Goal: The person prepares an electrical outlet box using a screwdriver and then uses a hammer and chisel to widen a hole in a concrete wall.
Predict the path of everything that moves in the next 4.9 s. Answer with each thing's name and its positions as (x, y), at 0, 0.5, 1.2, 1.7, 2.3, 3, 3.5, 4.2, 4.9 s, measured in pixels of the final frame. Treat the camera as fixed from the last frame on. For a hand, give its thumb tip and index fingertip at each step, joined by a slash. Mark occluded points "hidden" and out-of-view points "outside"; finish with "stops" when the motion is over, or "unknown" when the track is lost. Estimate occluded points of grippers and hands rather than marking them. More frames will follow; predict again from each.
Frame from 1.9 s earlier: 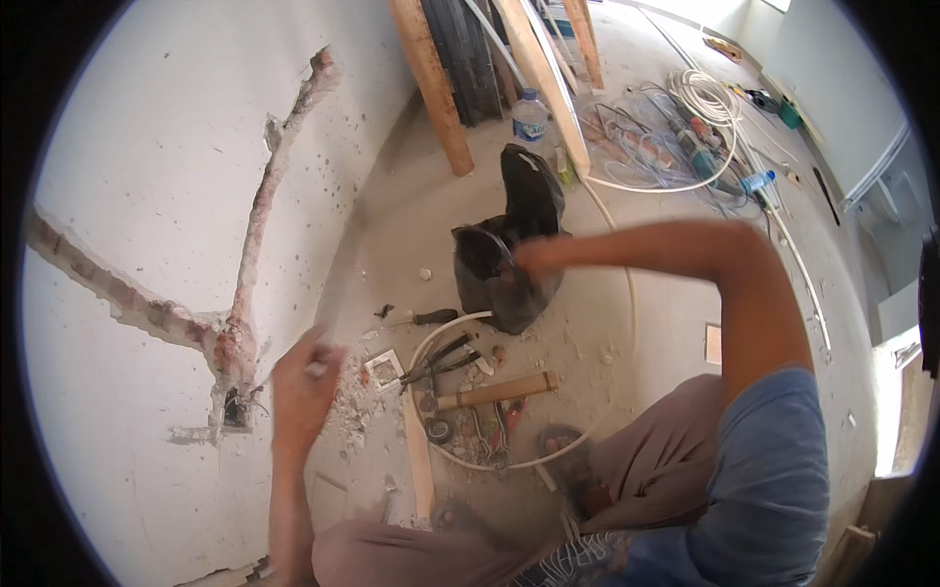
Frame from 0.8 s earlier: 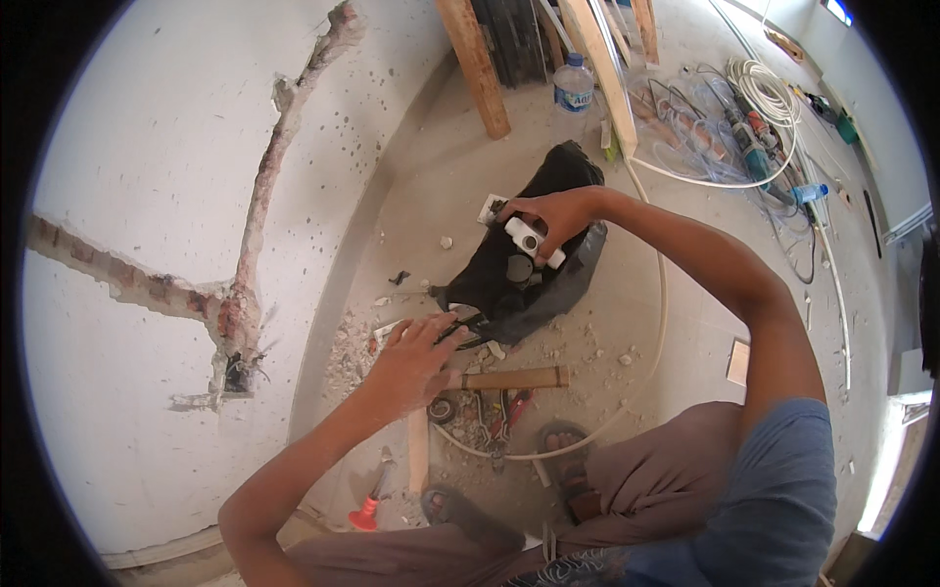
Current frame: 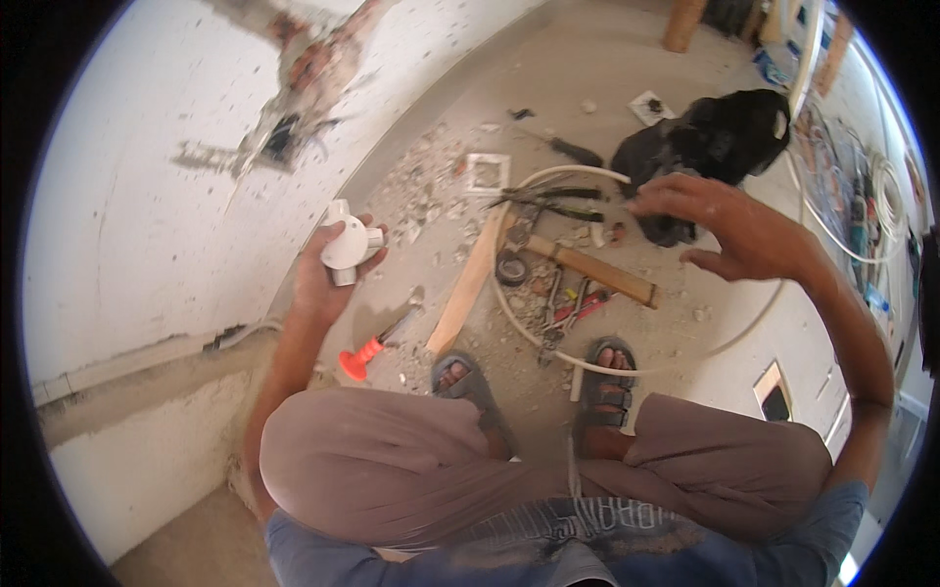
white round junction box: (348, 244) (359, 289) (367, 299) (372, 295) (384, 296) (398, 304) (404, 303) stops
white round junction box lid: (345, 242) (360, 282) (366, 296) (372, 294) (384, 295) (398, 303) (405, 301) stops
black-handled screwdriver: (567, 148) (567, 148) (552, 146) (440, 263) (431, 271) (429, 283) (452, 264) (458, 263) (461, 264)
left hand: (329, 222)/(356, 213) (334, 271)/(356, 263) (335, 278)/(385, 266) (338, 273)/(393, 257) (355, 273)/(399, 261) (373, 281)/(413, 278) (382, 279)/(420, 276) (388, 283)/(428, 282) (388, 285)/(426, 286)
right hand: (679, 245)/(654, 216) (565, 361)/(563, 349) (557, 153)/(562, 132) (452, 274)/(458, 234) (452, 283)/(448, 256) (455, 297)/(443, 274) (478, 262)/(471, 245) (490, 265)/(477, 243) (484, 256)/(487, 243)

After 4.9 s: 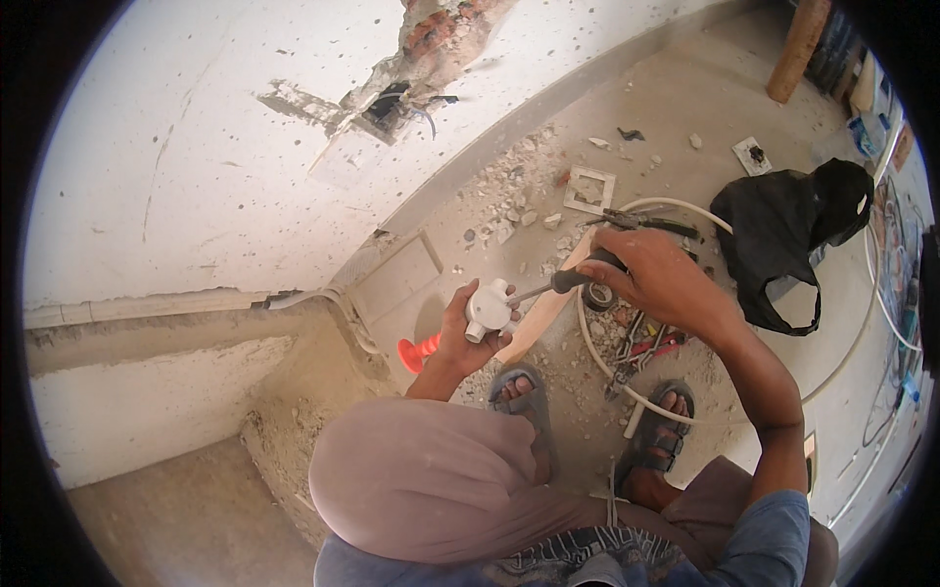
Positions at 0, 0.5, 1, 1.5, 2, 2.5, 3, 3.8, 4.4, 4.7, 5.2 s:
white round junction box: (488, 310) (489, 310) (490, 310) (484, 305) (488, 305) (496, 311) (494, 306) (503, 314) (496, 316) (500, 314) (522, 276)
white round junction box lid: (489, 308) (490, 309) (491, 308) (486, 304) (490, 303) (497, 308) (500, 309) (504, 311) (497, 313) (502, 312) (524, 273)
black-handled screwdriver: (567, 279) (567, 282) (548, 289) (545, 288) (552, 286) (555, 289) (558, 292) (569, 281) (558, 278) (579, 277) (571, 262)
left hand: (472, 281)/(512, 290) (473, 282)/(514, 288) (471, 277)/(509, 286) (467, 279)/(500, 282) (473, 278)/(504, 282) (481, 285)/(512, 293) (484, 297)/(501, 294) (499, 292)/(516, 293) (492, 293)/(512, 294) (493, 290)/(524, 292) (509, 247)/(536, 250)
right hand: (596, 276)/(599, 263) (600, 294)/(590, 275) (589, 301)/(578, 278) (587, 298)/(585, 276) (589, 296)/(586, 273) (593, 298)/(590, 278) (577, 301)/(568, 269) (603, 282)/(599, 257) (596, 278)/(585, 248) (556, 283)/(561, 283) (547, 270)/(555, 261)

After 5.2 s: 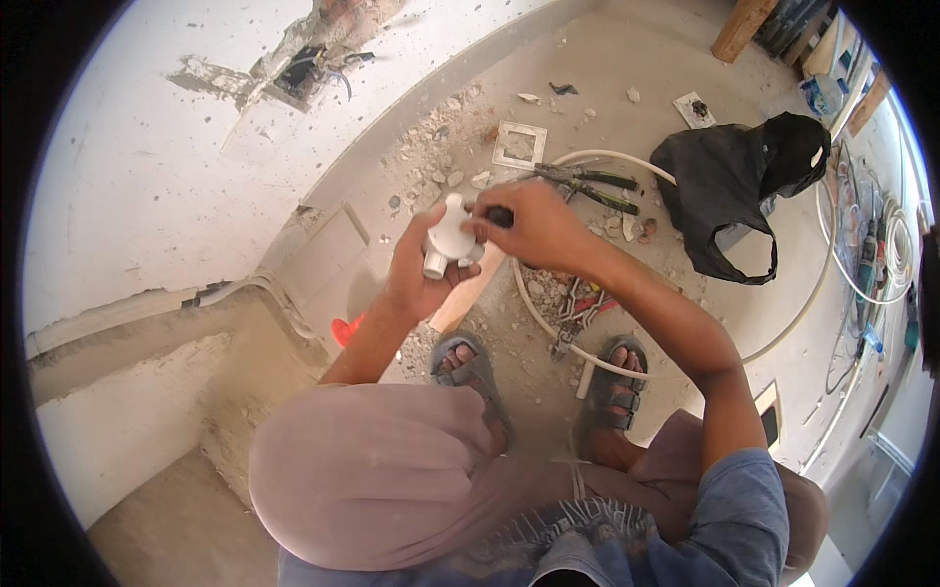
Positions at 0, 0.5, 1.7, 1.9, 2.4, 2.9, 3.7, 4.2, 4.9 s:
white round junction box: (449, 236) (435, 246) (436, 264) (429, 261) (432, 262) (456, 270) (474, 252) (453, 263) (375, 85)
white round junction box lid: (451, 233) (437, 242) (436, 259) (429, 258) (434, 257) (462, 263) (789, 263) (824, 314) (780, 298)
black-handled screwdriver: (501, 217) (585, 253) (600, 232) (596, 233) (584, 256) (516, 240) (807, 256) (789, 292) (774, 318)
left hand: (432, 206)/(463, 208) (424, 218)/(449, 221) (424, 235)/(450, 242) (407, 231)/(451, 236) (403, 230)/(455, 236) (426, 232)/(474, 250) (445, 209)/(500, 231) (445, 232)/(464, 229) (342, 114)/(347, 111)
right hand: (475, 228)/(484, 218) (540, 243)/(543, 243) (549, 260)/(554, 260) (547, 260)/(551, 259) (550, 252)/(550, 250) (480, 270)/(480, 236) (777, 293)/(794, 263) (803, 306)/(813, 319) (785, 282)/(790, 282)

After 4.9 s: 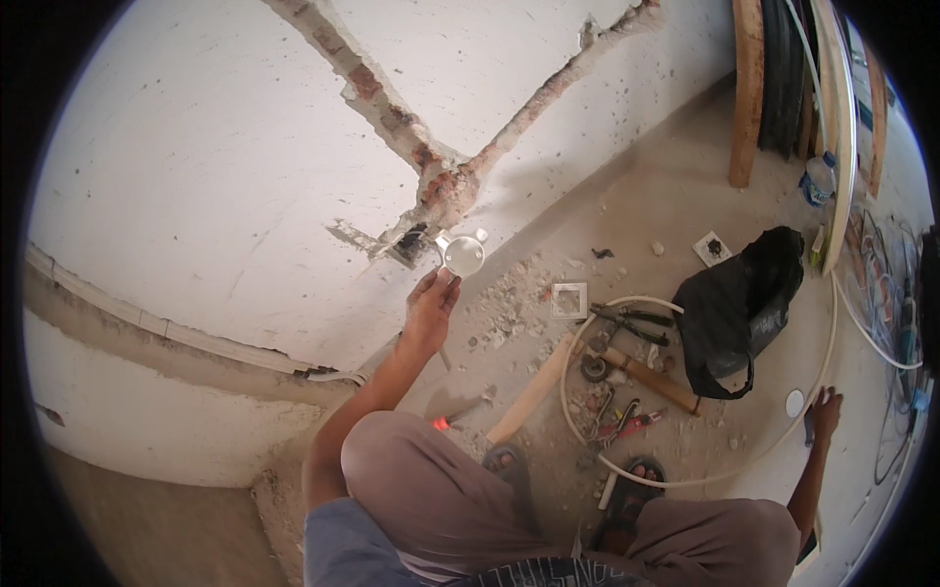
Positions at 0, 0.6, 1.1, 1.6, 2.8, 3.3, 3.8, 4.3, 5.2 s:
white round junction box: (463, 255) (492, 252) (450, 205) (444, 211) (442, 213) (444, 213) stops
left hand: (440, 274)/(444, 270) (476, 259)/(473, 249) (558, 486)/(584, 456) (563, 461)/(592, 420) (560, 491)/(564, 463) (563, 491)/(579, 465) (564, 490)/(577, 468) (567, 499)/(576, 473) (558, 499)/(573, 476)
right hand: (821, 387)/(829, 385) (511, 233)/(513, 222) (465, 188)/(466, 181) (450, 209)/(444, 188) (451, 208)/(448, 196) (452, 205)/(448, 195) (457, 203)/(454, 188) (469, 206)/(473, 204) (464, 203)/(464, 190)

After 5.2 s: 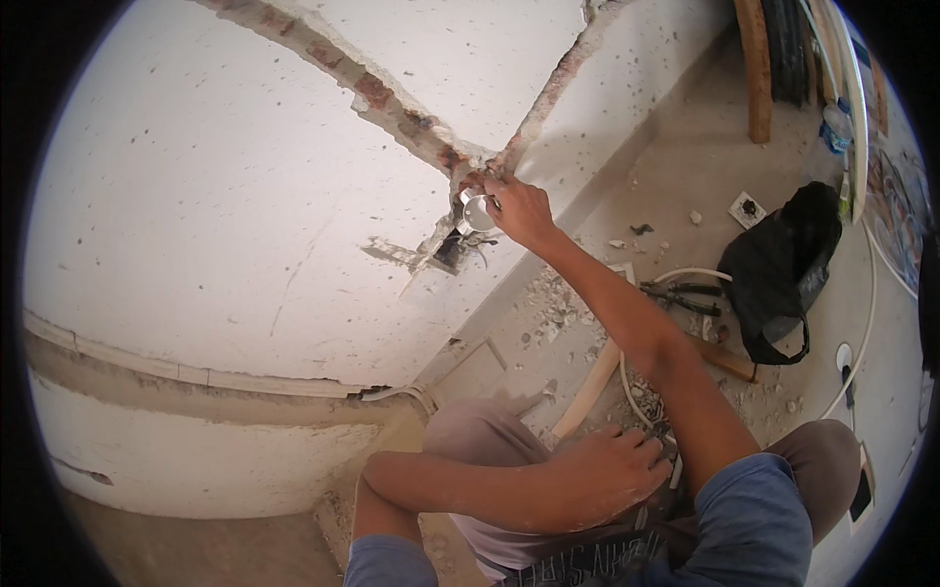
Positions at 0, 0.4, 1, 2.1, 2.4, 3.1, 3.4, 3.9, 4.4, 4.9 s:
white round junction box: (479, 213) (477, 215) (483, 211) (483, 210) (478, 215) (489, 218) (498, 219) (490, 218) (489, 217) (501, 222)
left hand: (638, 494)/(649, 469) (641, 496)/(653, 468) (636, 493)/(649, 467) (629, 500)/(652, 471) (629, 500)/(660, 465) (629, 509)/(652, 470) (627, 513)/(647, 472) (627, 502)/(661, 462) (624, 499)/(656, 464) outside
right hand: (493, 204)/(490, 190) (492, 207)/(486, 194) (491, 183)/(498, 191) (494, 201)/(488, 192) (489, 203)/(484, 197) (480, 209)/(480, 202) (480, 208)/(479, 202) (478, 213)/(472, 202) stops

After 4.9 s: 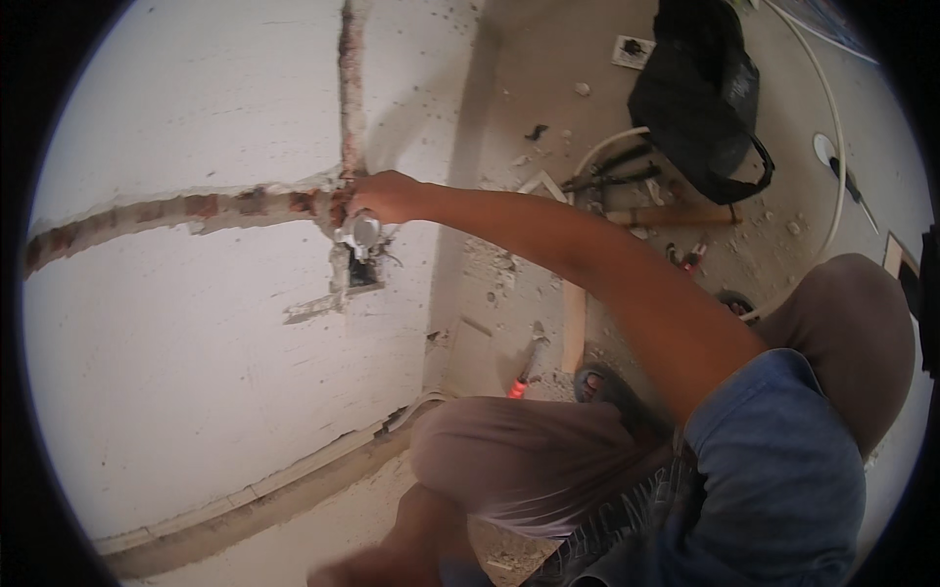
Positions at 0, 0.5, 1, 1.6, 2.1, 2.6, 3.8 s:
white round junction box: (363, 230) (357, 233) (353, 236) (343, 245) (344, 245) (366, 220) (516, 331)
wooden-handled hammer: (658, 216) (658, 216) (658, 216) (658, 216) (658, 216) hidden (620, 248)
left hand: outside outside outside outside (442, 585)/outside (418, 543)/outside outside/(626, 535)
right hand: (366, 217)/(352, 219) (359, 213)/(349, 217) (362, 215)/(351, 214) (370, 210)/(356, 210) (368, 214)/(356, 210) (399, 189)/(391, 181) (653, 213)/(645, 192)

